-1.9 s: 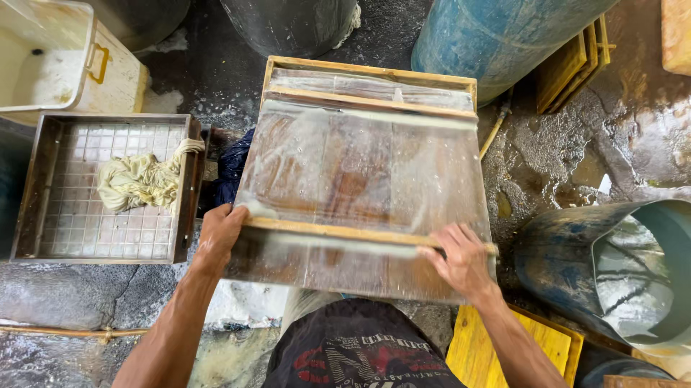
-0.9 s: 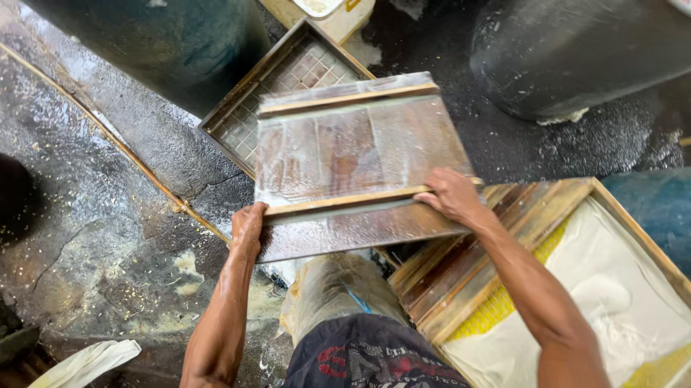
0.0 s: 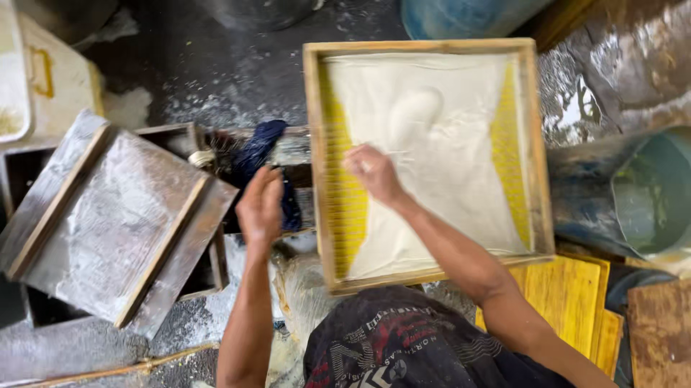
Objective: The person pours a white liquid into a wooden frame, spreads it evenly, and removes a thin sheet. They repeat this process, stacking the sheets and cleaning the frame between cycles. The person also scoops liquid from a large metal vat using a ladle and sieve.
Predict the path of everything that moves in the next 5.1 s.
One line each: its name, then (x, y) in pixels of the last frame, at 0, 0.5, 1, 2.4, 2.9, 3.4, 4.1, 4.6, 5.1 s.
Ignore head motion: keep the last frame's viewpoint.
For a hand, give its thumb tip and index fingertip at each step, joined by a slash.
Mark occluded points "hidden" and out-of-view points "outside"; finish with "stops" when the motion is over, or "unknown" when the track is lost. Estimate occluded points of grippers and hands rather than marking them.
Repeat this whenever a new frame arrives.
yellow woven mat: (345, 189) (345, 189) (345, 189) (345, 189) (507, 113) (214, 186) (129, 220) stops
white cheesecloth: (426, 162) (422, 172) (416, 207) (432, 259) (440, 187) (448, 145) (428, 169) (509, 254) (454, 187)
left hand: (273, 187)/(265, 175) (409, 87)/(387, 81) (377, 134)/(359, 100) (403, 284)/(398, 277) (398, 113)/(398, 115) outside (389, 186)/(394, 203) unknown
right hand: (345, 162)/(349, 162) (418, 83)/(421, 85) (433, 91)/(438, 69) (453, 251)/(451, 252) (461, 278)/(455, 274) (419, 233)/(418, 228) (510, 277)/(507, 273) (648, 364)/(658, 375) (508, 300)/(500, 293)

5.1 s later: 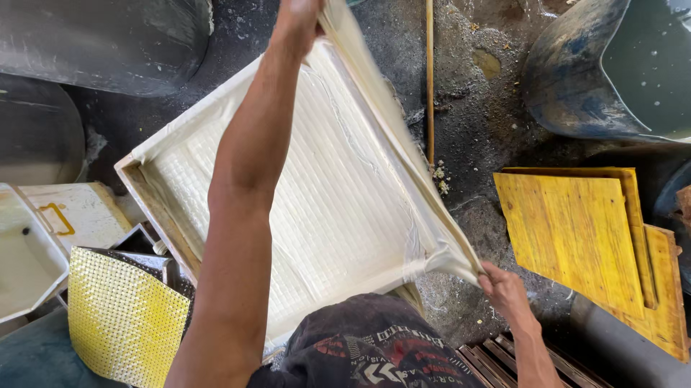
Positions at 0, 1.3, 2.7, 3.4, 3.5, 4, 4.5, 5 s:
white cheesecloth: (394, 162) (184, 210) (244, 119) stops
yellow wooden board: (570, 237) (570, 237) (596, 244) (540, 264) (536, 270) (512, 243) (347, 203) (303, 196)
left hand: outside/(339, 11) (8, 254)/outside (419, 305)/(419, 285) (558, 313)/(535, 294) (557, 311)/(540, 294) (471, 268)/(472, 274) (267, 286)/(263, 270) (235, 277)/(224, 269)
right hand: (478, 273)/(471, 264) (324, 297)/(340, 284) (589, 248)/(619, 243) (532, 267)/(535, 266) (535, 267)/(540, 266) (593, 273)/(588, 276) (502, 218)/(500, 225) (453, 170)/(468, 167)

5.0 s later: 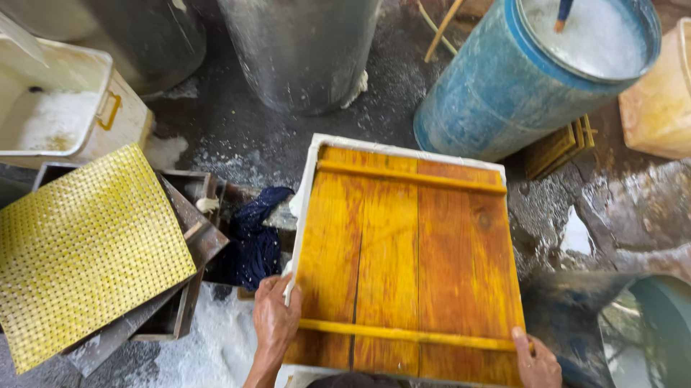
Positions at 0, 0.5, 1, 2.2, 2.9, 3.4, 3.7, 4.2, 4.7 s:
white cheesecloth: (318, 151) (318, 151) (318, 151) (515, 294) (420, 215) (401, 223) (393, 213) (247, 226) (498, 291)
yellow wooden board: (402, 264) (403, 236) (395, 237) (370, 256) (370, 256) (350, 290) (337, 290) (325, 244) hidden
square wooden mold box: (399, 259) (399, 259) (399, 259) (399, 259) (392, 251) (374, 269) (353, 270) (285, 238) (506, 286)
left hand: (300, 288)/(290, 273) (345, 227)/(325, 201) (334, 231)/(316, 204) (501, 170)/(511, 162) (293, 332)/(290, 326) (270, 364)/(270, 349) (237, 383)/(226, 371) outside/(172, 327) outside
right hand: (516, 329)/(521, 334) (454, 246)/(473, 223) (462, 246)/(470, 230) (576, 383)/(551, 362) (489, 302)/(497, 310) (452, 322)/(469, 302) (433, 319)/(440, 295) (409, 247)/(378, 243) outside

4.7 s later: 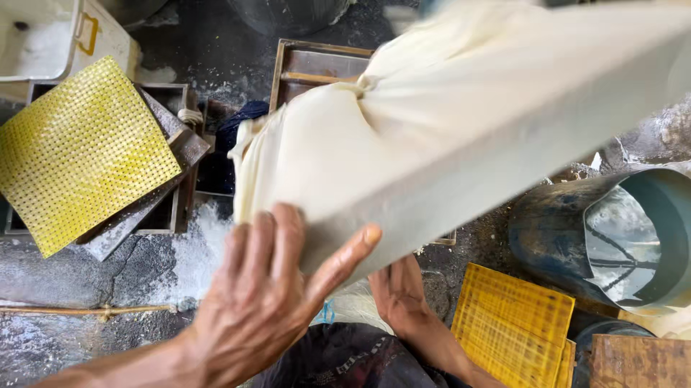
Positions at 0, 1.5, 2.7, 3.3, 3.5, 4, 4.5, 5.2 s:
white cheesecloth: (432, 129) (233, 294) hidden hidden hidden hidden hidden outside
square wooden mold box: (453, 140) (371, 162) (370, 175) (362, 189) (364, 186) (366, 181) (388, 131) (211, 58)
left hand: (311, 265)/(363, 228) (168, 351)/(172, 352) (274, 93)/(256, 89) (244, 262)/(257, 285) (242, 263)/(254, 287) (237, 235)/(266, 255) (215, 141)/(240, 136) (83, 169)/(121, 157)
right hand: (403, 260)/(384, 246) (406, 253)/(420, 254) (481, 230)/(467, 233) (479, 241)/(469, 250) (484, 241)/(474, 252) (494, 246)/(487, 244) (497, 190)/(496, 187) unknown

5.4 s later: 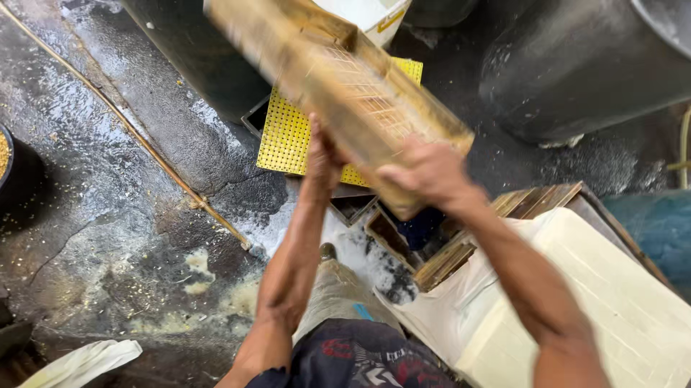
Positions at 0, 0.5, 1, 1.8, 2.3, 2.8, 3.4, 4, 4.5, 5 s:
white cheesecloth: (540, 307) (540, 307) (540, 307) (567, 387) outside outside outside outside (606, 305) (655, 241)
square wooden mold box: (345, 92) (343, 123) (329, 129) stops
left hand: (320, 127)/(345, 115) (301, 184)/(307, 186) (418, 334)/(427, 310) (401, 324)/(394, 315) (401, 343)/(395, 325) (390, 367)/(380, 335) (381, 386)/(360, 341) (353, 377)/(344, 311) (439, 222)/(428, 176) (524, 178)/(490, 159)
right hand: (386, 174)/(407, 153) (340, 232)/(343, 218) outside outside outside outside outside outside unknown

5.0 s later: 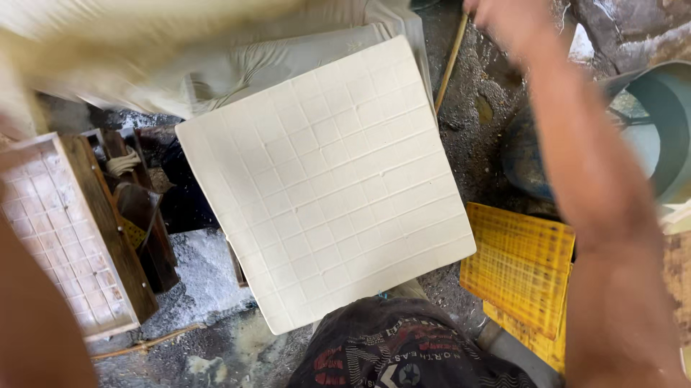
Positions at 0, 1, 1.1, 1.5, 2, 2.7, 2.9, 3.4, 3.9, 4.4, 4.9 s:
white cheesecloth: (227, 48) (333, 85) stops
white tofu slab: (329, 183) (398, 172) (436, 184) (517, 263) (603, 295) (625, 296) (625, 296) hidden hidden hidden hidden
left hand: (104, 143)/(84, 154) (313, 142)/(307, 140) (362, 142)/(352, 134) (509, 193)/(487, 177) (644, 245)/(614, 231) (637, 231)/(621, 216) (549, 220)/(537, 205) (462, 124)/(455, 119) (406, 25)/(387, 19) outside outside
right hand: (452, 43)/(456, 35) (504, 217)/(502, 215) (525, 243)/(521, 239) (571, 328)/(556, 321) (629, 350)/(609, 346) (640, 350)/(647, 364) (598, 291)/(607, 291) (654, 134)/(638, 149) outside outside outside

